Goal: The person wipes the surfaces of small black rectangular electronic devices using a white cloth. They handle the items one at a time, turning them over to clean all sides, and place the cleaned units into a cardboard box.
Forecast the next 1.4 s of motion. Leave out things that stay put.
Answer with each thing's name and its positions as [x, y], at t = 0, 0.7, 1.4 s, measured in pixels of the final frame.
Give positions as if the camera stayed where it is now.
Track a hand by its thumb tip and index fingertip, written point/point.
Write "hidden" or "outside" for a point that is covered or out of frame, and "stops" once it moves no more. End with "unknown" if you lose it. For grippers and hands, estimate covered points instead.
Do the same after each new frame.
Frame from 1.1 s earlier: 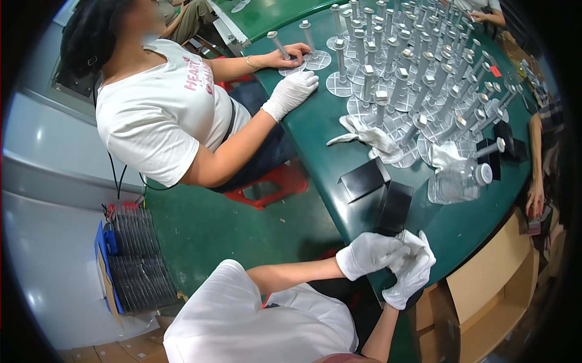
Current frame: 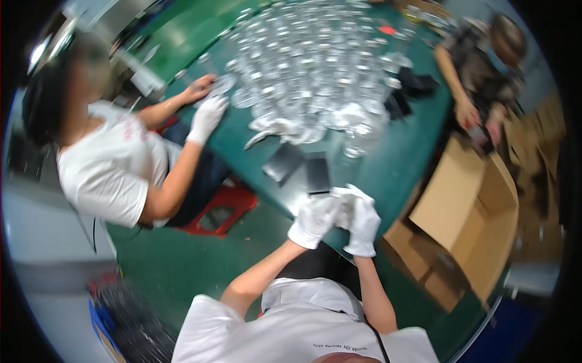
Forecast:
white wiping cloth: [346, 205] [397, 150] [428, 147]
black rectangular device: [394, 107] [390, 109] [398, 154]
left hand: [336, 206]/[338, 203] [394, 125]/[386, 120] [390, 167]/[386, 166]
right hand: [355, 201]/[350, 192] [414, 144]/[406, 136] [442, 138]/[431, 127]

